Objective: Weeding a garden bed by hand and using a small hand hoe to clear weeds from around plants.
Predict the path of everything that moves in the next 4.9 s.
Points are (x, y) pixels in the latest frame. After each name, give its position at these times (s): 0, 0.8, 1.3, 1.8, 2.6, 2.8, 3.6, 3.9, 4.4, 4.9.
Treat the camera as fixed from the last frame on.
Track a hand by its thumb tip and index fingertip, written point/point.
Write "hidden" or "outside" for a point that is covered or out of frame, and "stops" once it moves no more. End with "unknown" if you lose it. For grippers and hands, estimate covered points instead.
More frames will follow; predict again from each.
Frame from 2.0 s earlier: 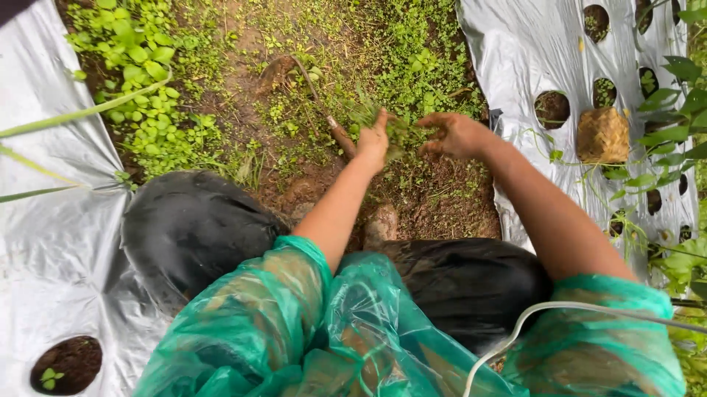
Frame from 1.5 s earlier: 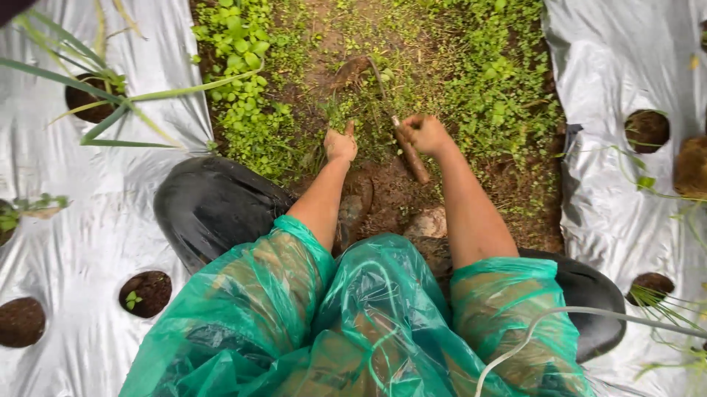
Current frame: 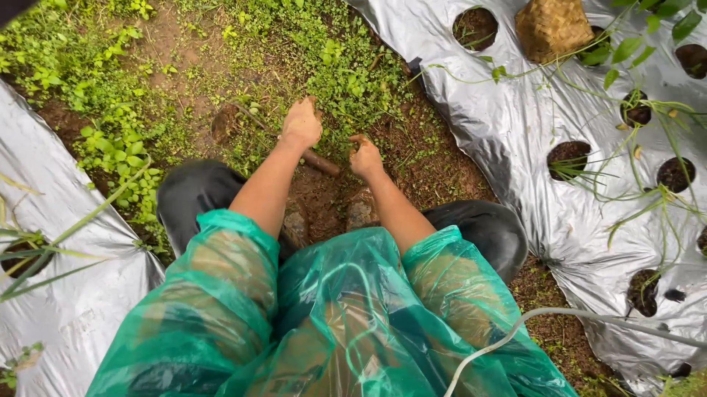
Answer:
small muddy clump of weeds: hidden hidden hidden hidden hidden hidden (348, 134) (352, 134) (337, 130) (334, 121)
left hand: (321, 118)/(315, 106) (328, 135)/(311, 137) (342, 123)/(342, 135) (341, 159)/(337, 165) (363, 182)/(357, 180) (361, 164)/(356, 165) (356, 142)/(337, 132) (350, 142)/(345, 139) (330, 128)/(329, 130) (339, 119)/(335, 124)
right hand: (354, 151)/(350, 143) (372, 144)/(372, 144) (379, 150)/(382, 158) (376, 170)/(383, 179) (392, 178)/(400, 184) (386, 178)/(393, 186) (369, 155)/(374, 164) (376, 160)/(382, 159) (382, 163)/(389, 159) (363, 156)/(364, 162)

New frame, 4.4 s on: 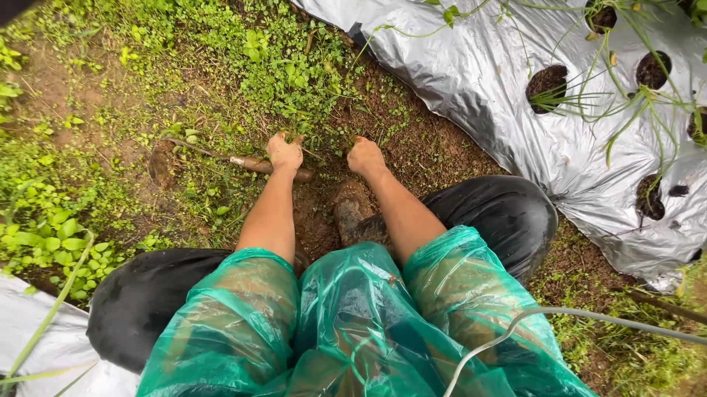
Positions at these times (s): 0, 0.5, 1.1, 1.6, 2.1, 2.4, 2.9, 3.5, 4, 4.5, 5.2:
small muddy clump of weeds: (291, 137) (284, 129) (282, 155) (295, 152) (305, 129) (304, 120) (310, 119) (324, 107) (324, 107) (320, 105) (339, 103)
left hand: (282, 138)/(282, 139) (289, 126)/(286, 132) (285, 149)/(283, 152) (277, 151)/(289, 153) (297, 122)/(308, 122) (297, 115)/(308, 113) (322, 121)/(322, 116) (326, 112)/(329, 110) (313, 108)/(327, 104) (315, 102)/(325, 102) (337, 102)/(344, 102)
right hand: (350, 156)/(356, 149) (329, 157)/(331, 162) (318, 150)/(323, 159) (324, 148)/(331, 165) (351, 141)/(348, 137) (338, 134)/(339, 136) (367, 138)/(370, 146) (365, 125)/(376, 132) (365, 111)/(368, 121) (360, 119)/(363, 123) (385, 108)/(398, 106)

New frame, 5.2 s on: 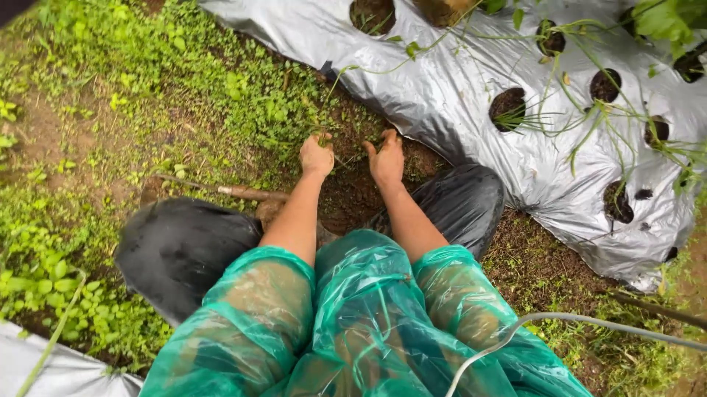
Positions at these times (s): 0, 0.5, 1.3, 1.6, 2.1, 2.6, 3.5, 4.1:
small muddy clump of weeds: (324, 139) (335, 128) (260, 70) (270, 70) (312, 106) (290, 103) (290, 114) (291, 118)
left hand: (321, 138)/(328, 138) (330, 130)/(337, 127) (264, 90)/(270, 82) (270, 91)/(276, 80) (309, 110)/(309, 110) (291, 106)/(291, 104) (297, 125)/(297, 117) (295, 127)/(293, 119)
right hand: (368, 143)/(381, 140) (374, 135)/(378, 137) (356, 120)/(353, 112) (348, 115)/(348, 113) (367, 116)/(363, 109) (338, 110)/(343, 106) (304, 102)/(299, 84) (310, 113)/(314, 107)

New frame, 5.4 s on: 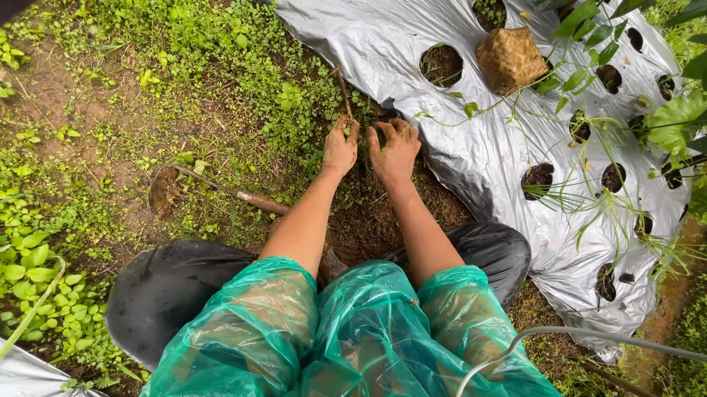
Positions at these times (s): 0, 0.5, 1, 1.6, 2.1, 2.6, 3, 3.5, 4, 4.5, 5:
short wooden stick: (345, 95) (352, 76) (347, 118) (351, 98) (373, 77) (369, 82) (365, 86) (358, 86) (353, 87) (355, 86) hidden
small muddy clump of weeds: (346, 130) (352, 146) (326, 114) (341, 112) (333, 95) (335, 91) (335, 90) (336, 89) (337, 88) (338, 94) (337, 95)
left hand: (354, 126)/(348, 118) (361, 141)/(361, 139) (341, 103)/(341, 113) (334, 85)/(347, 90) (348, 86)/(339, 102) (352, 87)/(346, 99) (353, 87)/(349, 96) (354, 83)/(349, 91) (347, 88)/(350, 97) (342, 89)/(345, 96) (351, 95)/(345, 102)
right hand: (370, 130)/(378, 125) (356, 101)/(362, 100) (360, 124)/(349, 116) (368, 92)/(367, 86) (383, 75)/(381, 75) (365, 75)/(365, 72) (359, 73)/(359, 73) (354, 75)/(354, 74) (351, 79)/(351, 79) (348, 79)/(352, 67) (350, 72)/(353, 77)

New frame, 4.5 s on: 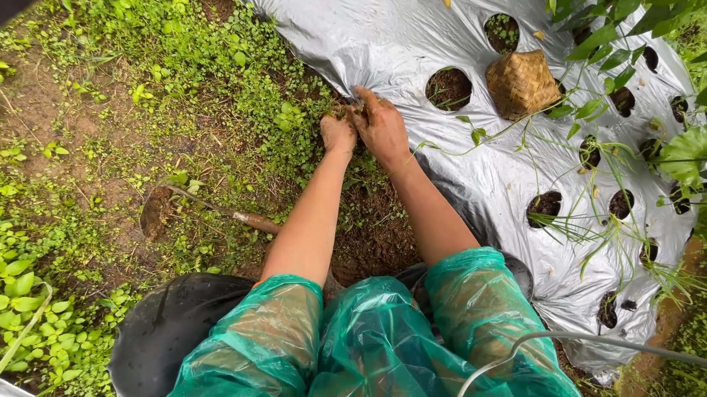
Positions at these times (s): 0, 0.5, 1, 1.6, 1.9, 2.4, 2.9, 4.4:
small muddy clump of weeds: (339, 111) (338, 111) (333, 112) (333, 115) (333, 117) (332, 119) (335, 118) (341, 166)
left hand: (343, 106)/(347, 113) (353, 112)/(346, 119) (352, 114)/(344, 120) (346, 117)/(347, 123) (344, 115)/(341, 118) (349, 118)/(346, 118) (344, 115)/(349, 116) (347, 166)/(341, 160)
right hand: (350, 107)/(354, 93) (352, 103)/(355, 106) (349, 96)/(351, 104) (351, 95)/(352, 102) (353, 97)/(355, 104) (352, 96)/(353, 103) (352, 94)/(354, 101) (356, 196)/(353, 191)

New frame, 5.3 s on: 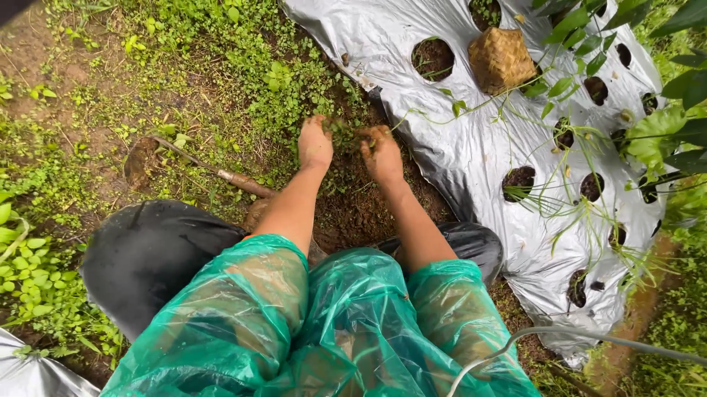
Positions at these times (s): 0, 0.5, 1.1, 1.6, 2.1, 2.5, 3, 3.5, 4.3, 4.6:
left hand: (329, 136)/(329, 126) (370, 156)/(373, 137) (389, 172)/(387, 158) (378, 156)/(378, 159) (382, 187)/(382, 172) (373, 169)/(374, 167) (382, 176)/(387, 159) (375, 156)/(375, 146) (350, 145)/(352, 136) (326, 146)/(324, 128)
right hand: (364, 142)/(361, 135) (382, 162)/(393, 149) (410, 147)/(409, 143) (404, 166)/(400, 162) (395, 182)/(391, 175) (397, 174)/(399, 170) (387, 174)/(386, 171) (398, 174)/(400, 169) (363, 164)/(362, 149) (352, 158)/(353, 151)

